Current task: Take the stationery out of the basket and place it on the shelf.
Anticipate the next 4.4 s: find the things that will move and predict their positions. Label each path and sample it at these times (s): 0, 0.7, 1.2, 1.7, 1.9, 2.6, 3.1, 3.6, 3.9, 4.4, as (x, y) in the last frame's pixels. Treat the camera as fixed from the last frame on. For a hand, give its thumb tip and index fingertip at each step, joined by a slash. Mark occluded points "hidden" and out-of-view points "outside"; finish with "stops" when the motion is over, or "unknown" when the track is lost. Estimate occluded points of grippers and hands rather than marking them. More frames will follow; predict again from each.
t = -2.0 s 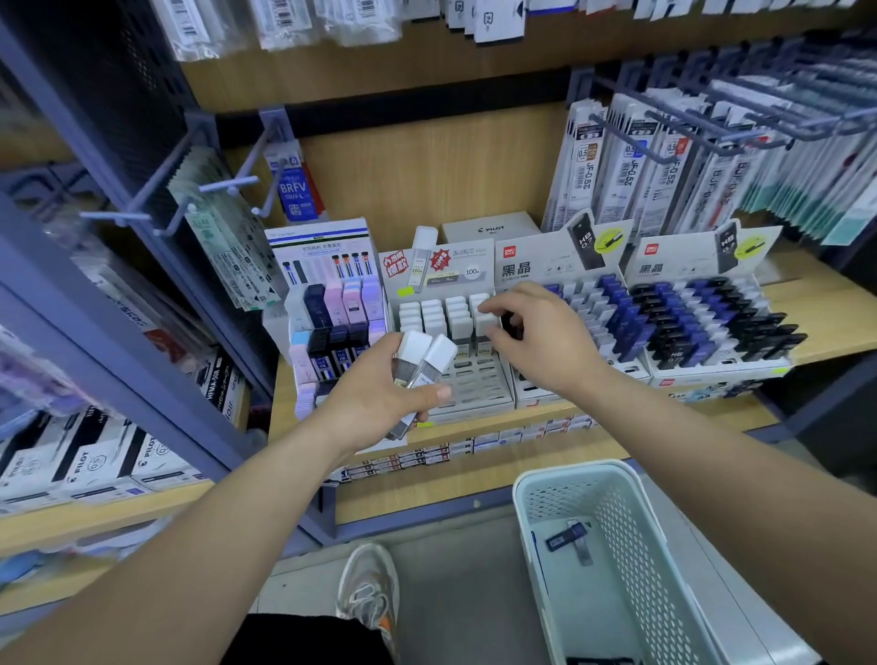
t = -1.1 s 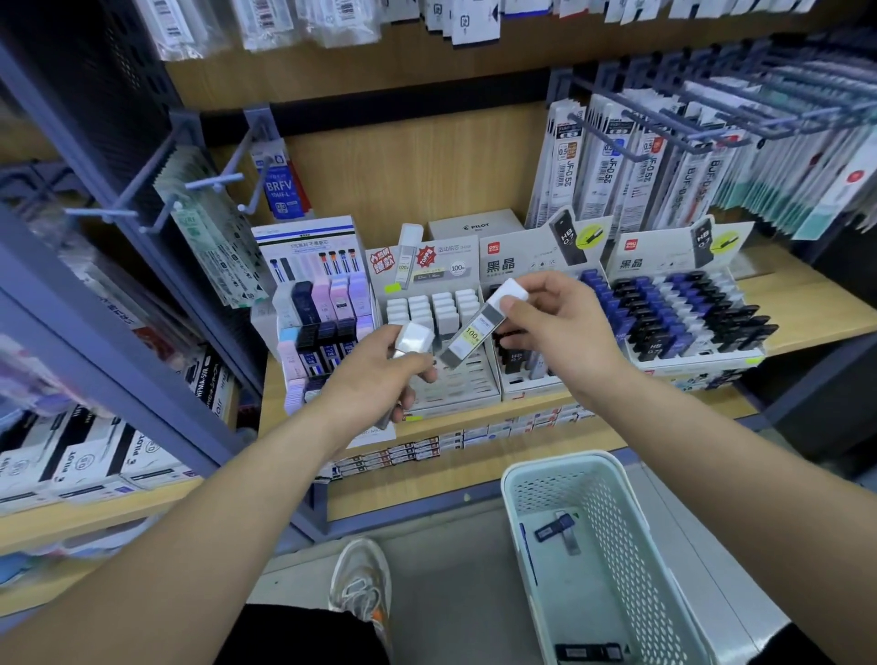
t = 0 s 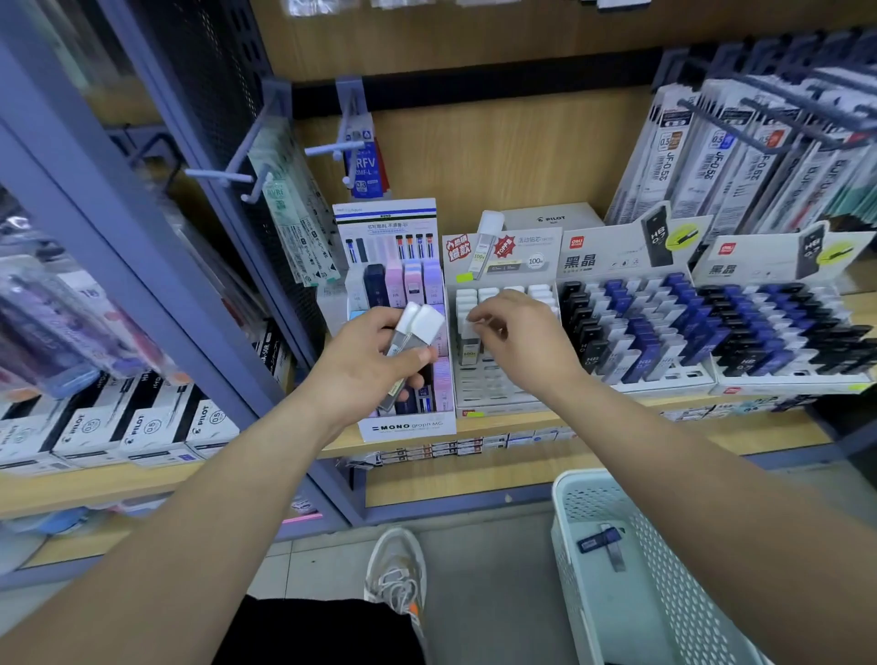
white-capped lead refill case: (415, 343) (506, 357) (548, 324) (505, 334) (518, 314) (513, 333) (498, 343) stops
white-capped lead refill case: (400, 337) (486, 347) (441, 347) (442, 337) (468, 335) (430, 327) (429, 330) (444, 326) (454, 325) (528, 315)
left hand: (429, 347)/(422, 322) (514, 365)/(511, 341) (447, 350)/(462, 330) (465, 339)/(463, 340) (489, 345)/(490, 340) (437, 340)/(449, 331) (430, 348)/(444, 337) (449, 344)/(463, 332) (456, 342)/(469, 332) (480, 344)/(479, 328)
right hand: (479, 324)/(469, 318) (525, 347)/(530, 334) (569, 306)/(574, 294) (533, 307)/(519, 290) (532, 299)/(532, 293) (517, 325)/(524, 317) (512, 329)/(502, 319) (506, 334)/(487, 313) (515, 316)/(498, 296) (543, 290)/(532, 272)

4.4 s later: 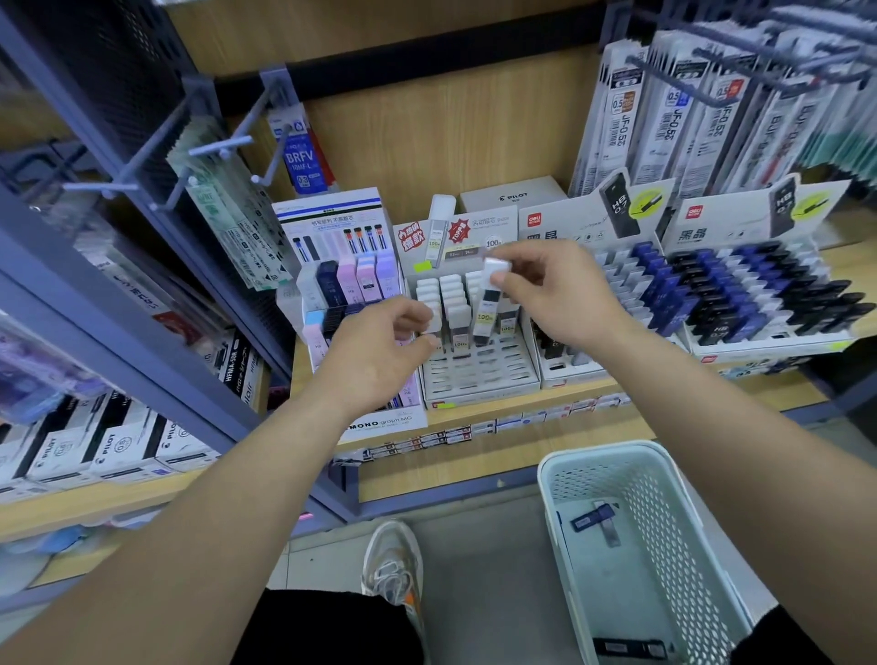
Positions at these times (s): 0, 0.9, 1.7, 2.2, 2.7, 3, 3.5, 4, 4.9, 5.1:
white-capped lead refill case: (488, 300) (486, 321) (472, 319) stops
black lead refill case: (630, 647) (630, 647) (630, 647) (630, 647) (649, 648) (649, 649) (664, 605) (517, 507) (524, 503) (525, 503)
translucent grey lead refill case: hidden hidden hidden hidden (566, 593) (566, 593) (566, 593) (566, 593) (555, 530) (558, 530)
pale green plastic basket: (637, 555) (637, 555) (637, 555) (637, 555) (630, 563) (630, 564) (622, 572) (636, 574) stops
left hand: (434, 336)/(434, 319) (432, 364)/(433, 348) (513, 417)/(513, 401) (630, 614)/(627, 584) (633, 645)/(636, 622) (629, 643)/(630, 642) (666, 618)/(661, 600) (547, 510)/(526, 514) (553, 510)/(540, 514) (553, 510)/(542, 514)
right hand: (495, 274)/(484, 256) (493, 317)/(488, 311) (583, 362)/(581, 345) (739, 579)/(739, 569) (719, 582)/(742, 625) (718, 583)/(750, 628) (717, 586)/(720, 600) (587, 578)/(585, 573) (561, 548)/(554, 548) (561, 546)/(557, 547)

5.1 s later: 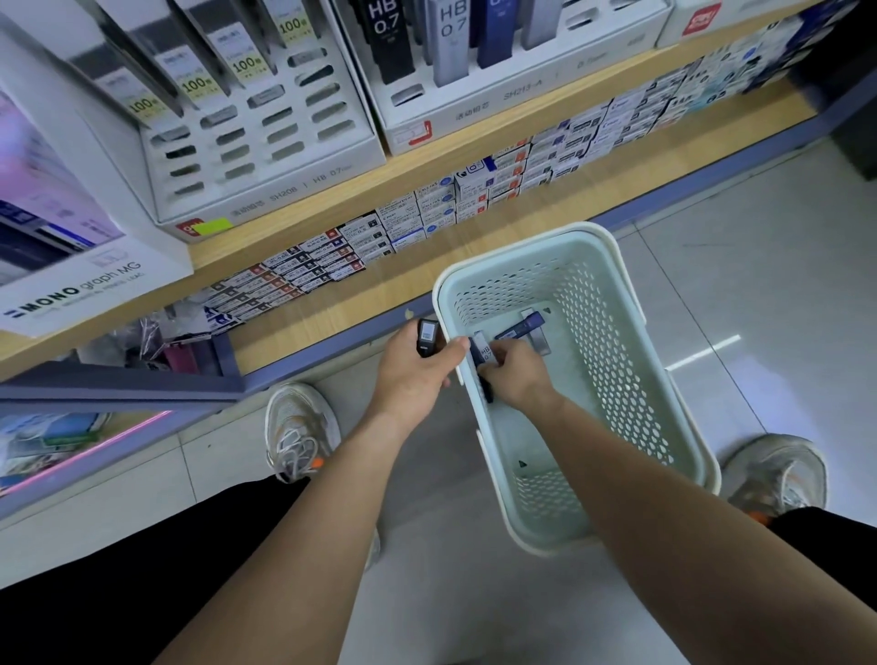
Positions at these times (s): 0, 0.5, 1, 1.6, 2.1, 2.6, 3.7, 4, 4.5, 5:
black lead refill case: (428, 337) (428, 337) (432, 337) (435, 338) (428, 338) (487, 358) (519, 292) (515, 290) (479, 305) (501, 266)
blue lead refill case: (481, 373) (499, 376) (547, 315) (510, 335) (520, 330) (648, 346) (754, 256) (756, 266) (775, 290) (753, 299)
blue lead refill case: (519, 328) (519, 328) (519, 328) (504, 341) (505, 332) (603, 335) (596, 258) (571, 260) (518, 295) (538, 309)
translucent grey lead refill case: (484, 350) (504, 350) hidden hidden hidden hidden (708, 289) (705, 298) (704, 285) (670, 286)
translucent grey lead refill case: (539, 340) (539, 340) hidden hidden hidden (618, 417) (576, 335) (557, 343) hidden hidden
left hand: (463, 339)/(452, 346) (464, 338)/(452, 347) (465, 336)/(452, 345) (467, 337)/(452, 351) (463, 329)/(445, 344) (533, 290)/(547, 317) (583, 222)/(601, 232) (574, 238)/(588, 237) (523, 255)/(537, 237) (602, 226)/(586, 224)
right hand: (487, 368)/(482, 370) (502, 363)/(505, 372) (513, 326)/(545, 330) (498, 357)/(513, 351) (503, 347)/(518, 351) (569, 316)/(567, 354) (643, 253)/(639, 274) (636, 259)/(646, 277) (677, 238)/(670, 260) (684, 220)/(651, 235)

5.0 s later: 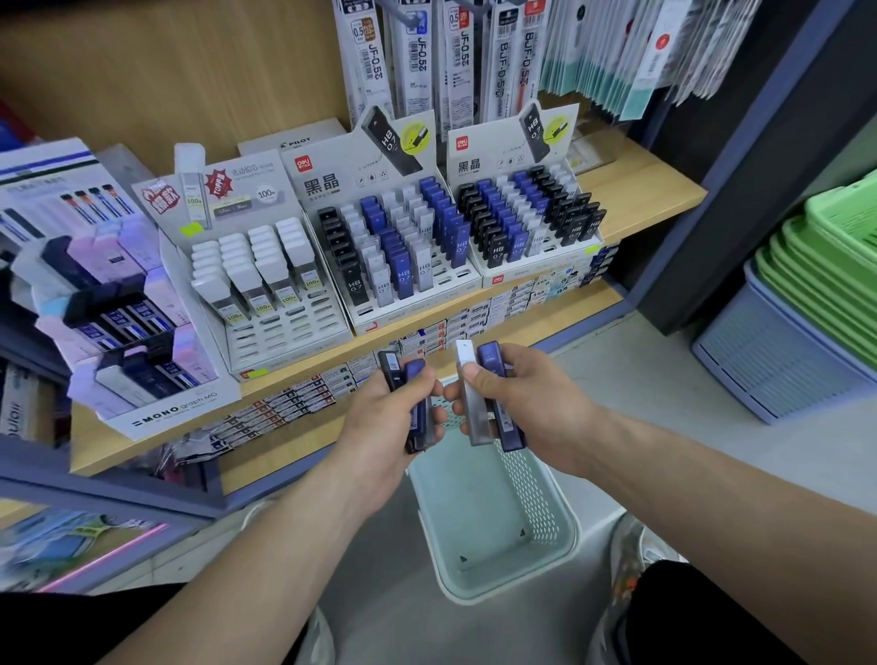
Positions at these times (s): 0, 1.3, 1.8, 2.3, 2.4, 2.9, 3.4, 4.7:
black lead refill case: (396, 384) (320, 309) (344, 270) (346, 278) (343, 279) (336, 275) (334, 279) (297, 290)
blue lead refill case: (500, 395) (478, 296) (472, 242) (467, 249) (466, 250) hidden hidden (456, 259)
blue lead refill case: (417, 403) (337, 309) (359, 272) (360, 281) (358, 283) (352, 278) (348, 281) (318, 294)
translucent grey lead refill case: (473, 392) (360, 353) (380, 305) (382, 313) (379, 315) (374, 310) (405, 265) (428, 232)
left hand: (436, 368)/(433, 368) (366, 321)/(367, 309) (384, 277)/(384, 272) (385, 286)/(385, 280) (383, 288)/(383, 282) (377, 282)/(377, 277) (378, 283)/(375, 281) (350, 304)/(336, 294)
right hand: (460, 366)/(456, 371) (490, 266)/(495, 251) (484, 230)/(486, 221) (480, 233)/(469, 224) (476, 234)/(466, 226) (391, 249)/(383, 250) (420, 228)/(419, 222) (438, 220)/(432, 216)

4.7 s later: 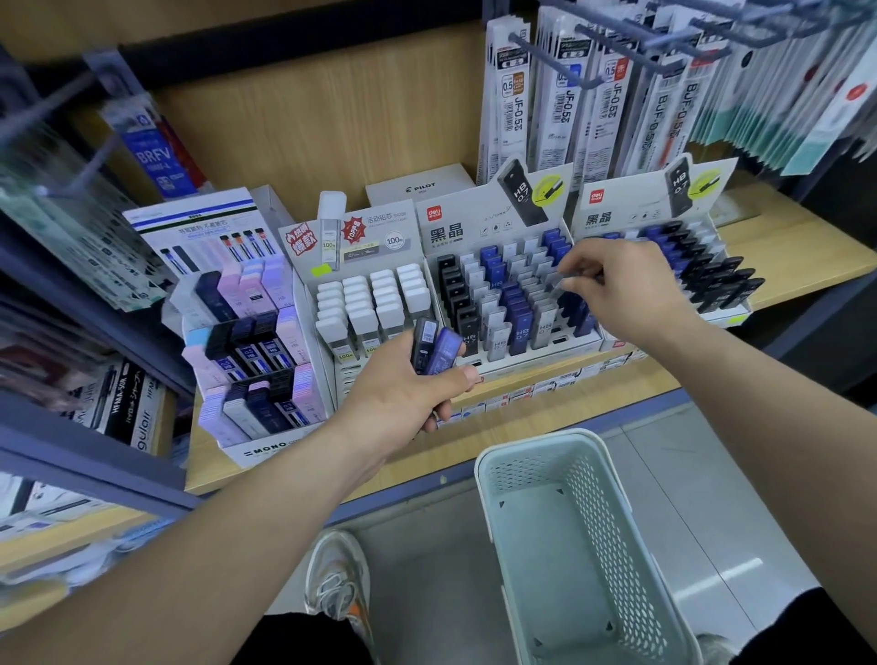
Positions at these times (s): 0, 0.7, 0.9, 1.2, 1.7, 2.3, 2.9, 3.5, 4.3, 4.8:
black lead refill case: (422, 347) (422, 347) (423, 347) (429, 342) (479, 337) (511, 335) (586, 316) (575, 314) (563, 313) (572, 311)
blue lead refill case: (443, 354) (443, 354) (445, 354) (454, 350) (506, 352) (567, 335) (736, 282) (701, 277) (688, 278) hidden
translucent grey lead refill case: hidden hidden hidden hidden hidden (527, 354) (603, 332) (593, 332) (582, 334) (593, 330)
left hand: (476, 368)/(461, 354) (474, 371)/(455, 358) (475, 370)/(455, 358) (484, 369)/(459, 359) (540, 365)/(515, 346) (557, 358)/(547, 344) (619, 330)/(625, 324) (606, 333)/(615, 323) (594, 337)/(595, 325) (603, 334)/(608, 324)
right hand: (567, 278)/(561, 274) (565, 274)/(559, 269) (564, 276)/(561, 271) (559, 266)/(549, 258) (503, 325)/(519, 337) (580, 321)/(580, 302) (761, 270)/(757, 258) (712, 269)/(700, 261) (699, 270)/(681, 268) (648, 268)/(637, 270)

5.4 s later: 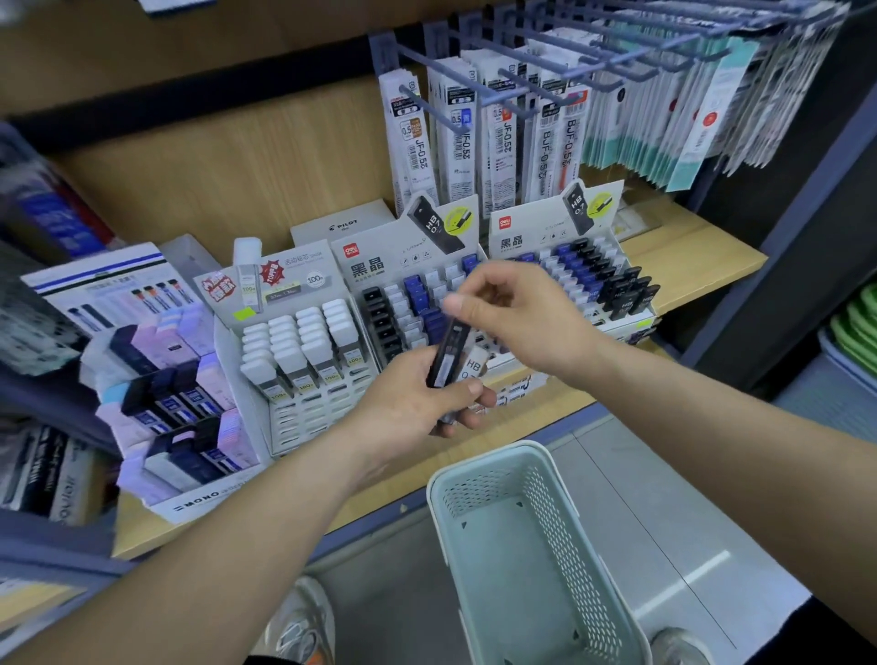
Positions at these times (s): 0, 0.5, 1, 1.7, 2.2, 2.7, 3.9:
black lead refill case: (448, 352) (418, 340) (401, 367) hidden hidden hidden hidden
translucent grey lead refill case: (469, 373) (342, 413) (325, 413) (391, 379) (576, 280) (633, 256) (626, 267)
left hand: (478, 384)/(478, 373) (352, 420)/(357, 411) (336, 419)/(341, 409) (400, 386)/(405, 371) (547, 330)/(546, 311) (580, 331)/(580, 292) (574, 327)/(583, 289)
right hand: (448, 299)/(463, 314) (440, 319)/(422, 306) (408, 352)/(387, 344) (386, 342)/(380, 342) (596, 252)/(596, 246) (650, 239)/(645, 237) (633, 259)/(619, 263)

